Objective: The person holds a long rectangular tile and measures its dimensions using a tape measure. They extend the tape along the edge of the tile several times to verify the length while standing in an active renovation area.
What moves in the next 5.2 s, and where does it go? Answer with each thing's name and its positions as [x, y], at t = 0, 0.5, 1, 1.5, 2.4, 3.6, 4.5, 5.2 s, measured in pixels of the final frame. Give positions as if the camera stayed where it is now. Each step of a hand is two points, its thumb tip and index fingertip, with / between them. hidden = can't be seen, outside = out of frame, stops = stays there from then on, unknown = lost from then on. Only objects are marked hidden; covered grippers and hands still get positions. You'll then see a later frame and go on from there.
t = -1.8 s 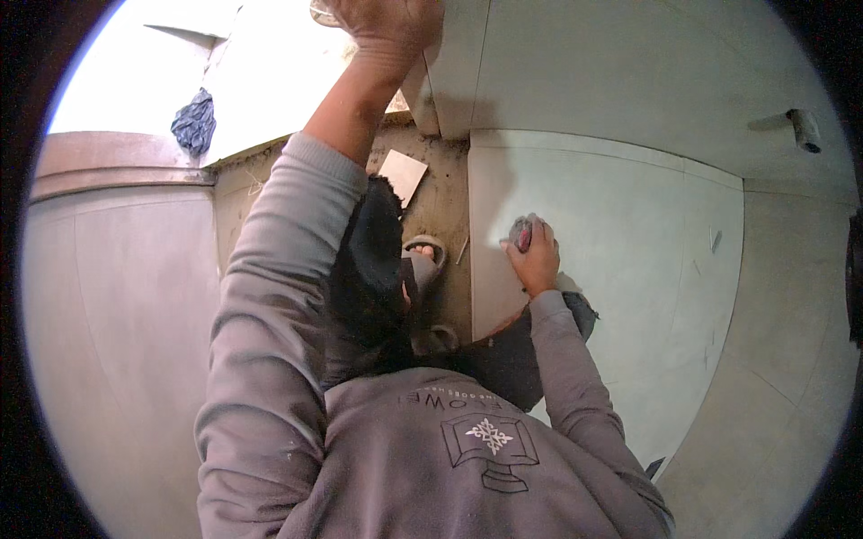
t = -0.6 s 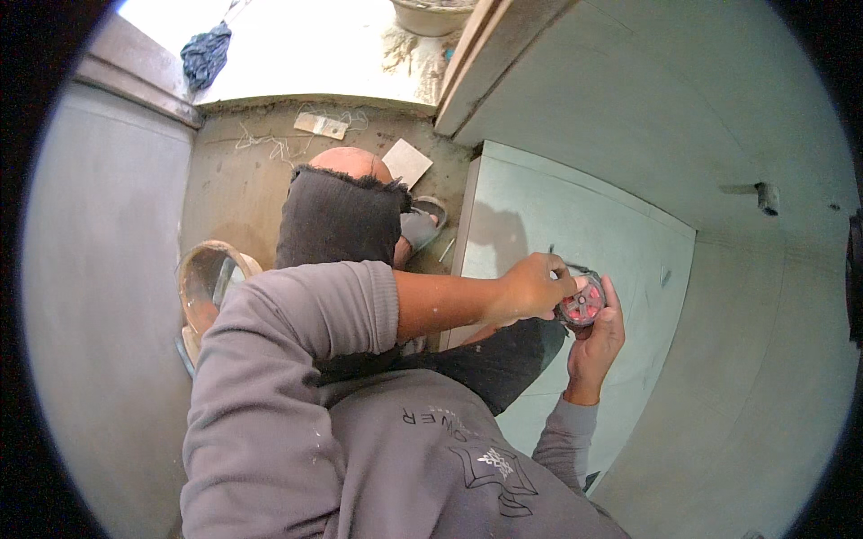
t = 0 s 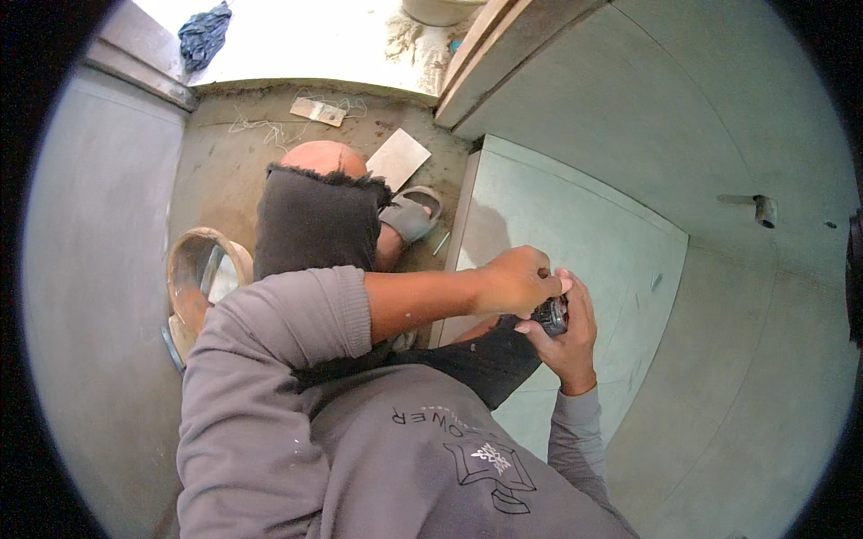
tape measure: [552, 313] [551, 323] [535, 324] [489, 243] [474, 238] [632, 307] [668, 238] [571, 123]
left hand: [571, 288]/[542, 292] [570, 304]/[537, 277] [592, 261]/[589, 200] [525, 326]/[542, 295] [517, 324]/[536, 292] [530, 277]/[533, 262] [548, 394]/[573, 355] [498, 418]/[535, 378]
right hand: [516, 326]/[564, 273] [525, 338]/[550, 286] [512, 327]/[518, 312] [484, 216]/[489, 225] [467, 209]/[474, 219] [618, 335]/[615, 295] [649, 252]/[664, 236] [572, 133]/[581, 120]

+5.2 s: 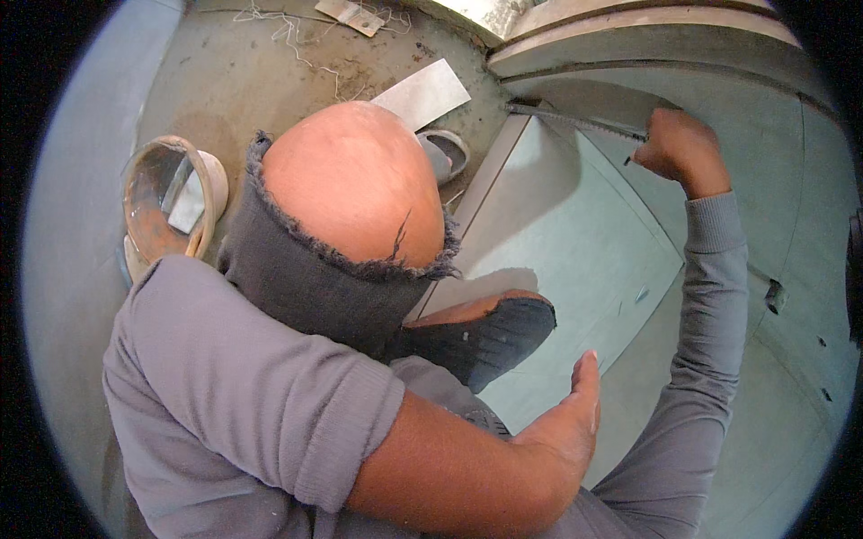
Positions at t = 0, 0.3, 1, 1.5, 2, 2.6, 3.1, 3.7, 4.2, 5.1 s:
tape measure: [650, 139] [640, 136] [648, 142] [655, 155] [677, 188] [698, 218] [686, 226] [673, 215] [633, 148] [638, 154]
left hand: [497, 444]/[543, 410] [526, 444]/[581, 415] [495, 476]/[572, 415] [504, 472]/[573, 412] [536, 452]/[578, 401] [496, 459]/[567, 402] [498, 456]/[568, 398] [512, 441]/[565, 416] [476, 478]/[572, 415] [549, 463]/[573, 421]
right hand: [649, 150]/[661, 141] [652, 142]/[654, 134] [651, 155]/[658, 142] [647, 171]/[662, 158] [656, 203]/[667, 185] [681, 231]/[684, 209] [667, 236]/[676, 223] [654, 224]/[673, 219] [628, 162]/[649, 149] [640, 164]/[652, 157]

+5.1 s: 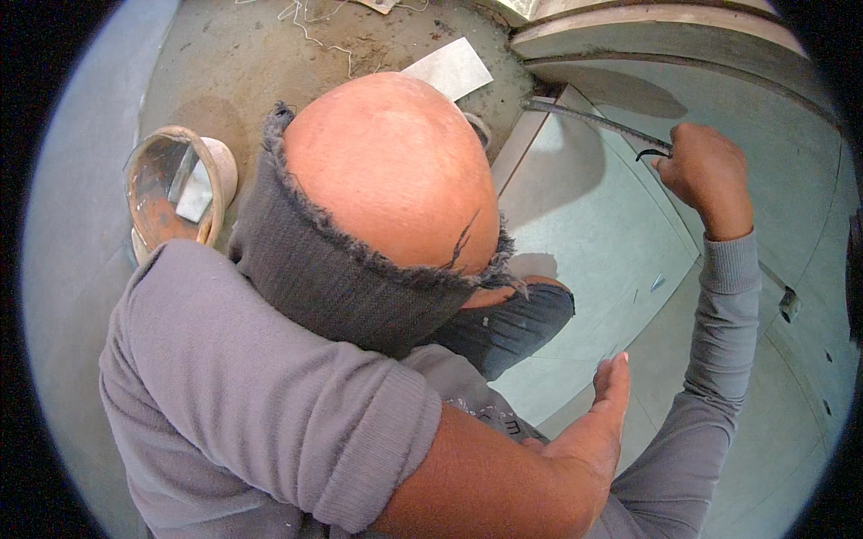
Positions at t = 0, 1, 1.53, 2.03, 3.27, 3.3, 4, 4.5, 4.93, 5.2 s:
tape measure: [672, 151] [694, 221] [697, 271] [673, 289] [552, 335] stops
long rectangular beige tile: [448, 73] [448, 73] [448, 73] [448, 73] [427, 100] [426, 100] [428, 104] [428, 110] [411, 95] [374, 45]
left hand: [566, 462]/[591, 421] [522, 451]/[588, 398] [589, 400]/[613, 354] [594, 336]/[611, 302] [414, 147]/[394, 127] [412, 148]/[394, 128] [410, 110]/[398, 102] [422, 98]/[404, 102] [410, 72]/[389, 81] [366, 19]/[351, 38]
right hand: [673, 162]/[685, 155] [673, 227]/[685, 219] [678, 273]/[682, 263] [659, 288]/[659, 282] [549, 321]/[550, 319] stops

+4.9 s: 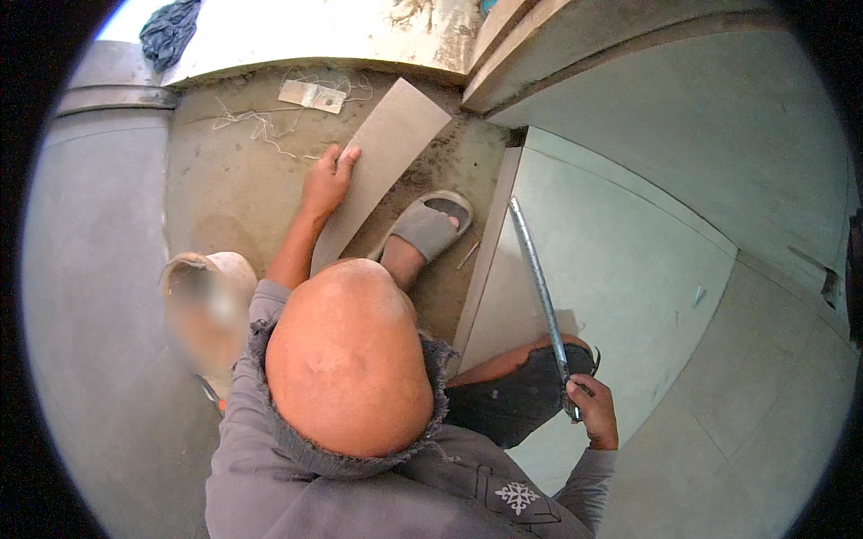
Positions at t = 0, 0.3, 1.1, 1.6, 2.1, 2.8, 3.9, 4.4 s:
long rectangular beige tile: [371, 168] [297, 138] [139, 210] [136, 220] [135, 208] hidden hidden hidden
left hand: [354, 150]/[340, 163] [274, 119]/[274, 140] [68, 263]/[81, 228] [72, 276]/[82, 251] [74, 260]/[92, 250] [68, 237]/[63, 214] unknown

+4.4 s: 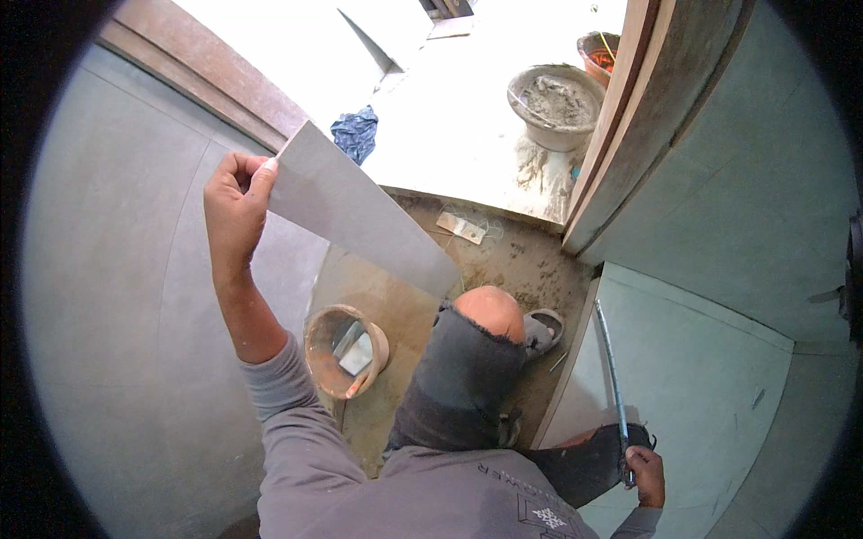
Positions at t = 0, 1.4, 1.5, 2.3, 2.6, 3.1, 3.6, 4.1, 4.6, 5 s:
tape measure: [630, 469] [623, 453] [628, 443] [655, 479] hidden hidden hidden hidden hidden outside
long rectangular beige tile: [353, 210] [371, 163] [378, 157] [359, 253] [254, 257] [148, 91] outside outside outside outside
left hand: [267, 165]/[267, 165] [370, 90]/[359, 100] [377, 83]/[365, 92] [337, 239]/[339, 255] [214, 262]/[234, 278] [77, 161]/[111, 177] outside outside outside outside

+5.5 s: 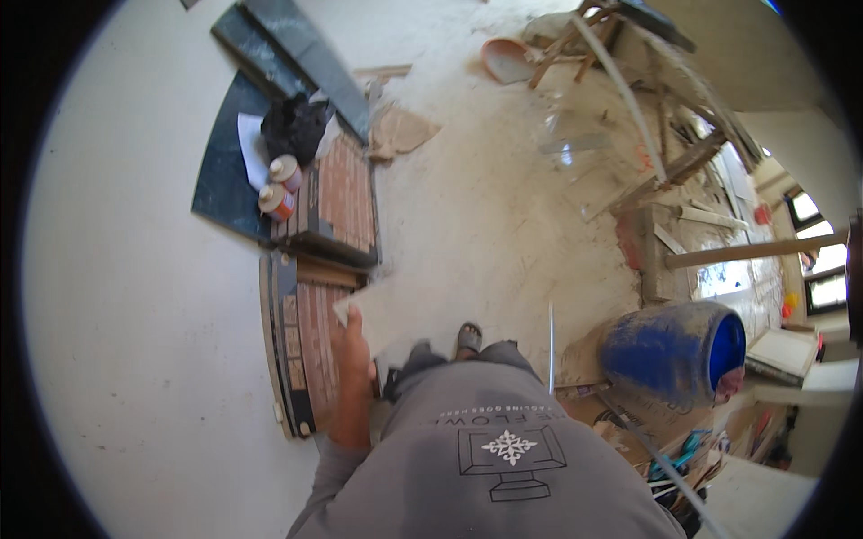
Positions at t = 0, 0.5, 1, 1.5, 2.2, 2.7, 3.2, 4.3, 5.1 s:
tape measure: [552, 380] [568, 258] [536, 182] [551, 89] [512, 68] [494, 9] outside stops
long rectangular beige tile: [398, 307] [423, 118] [421, 64] [420, 31] [412, 7] outside outside [426, 4] [434, 7]
left hand: [352, 307]/[357, 304] [370, 131]/[383, 134] [389, 65]/[396, 73] [395, 30]/[399, 39] [389, 7]/[392, 13] outside/[397, 1] outside/[397, 3] [402, 2]/[402, 10] [412, 8]/[409, 13]
right hand: [545, 398]/[547, 397] [562, 257]/[566, 264] [558, 204]/[560, 211] [542, 80]/[545, 88] [524, 72]/[529, 79] [489, 6]/[491, 11] outside/[476, 3] outside outside

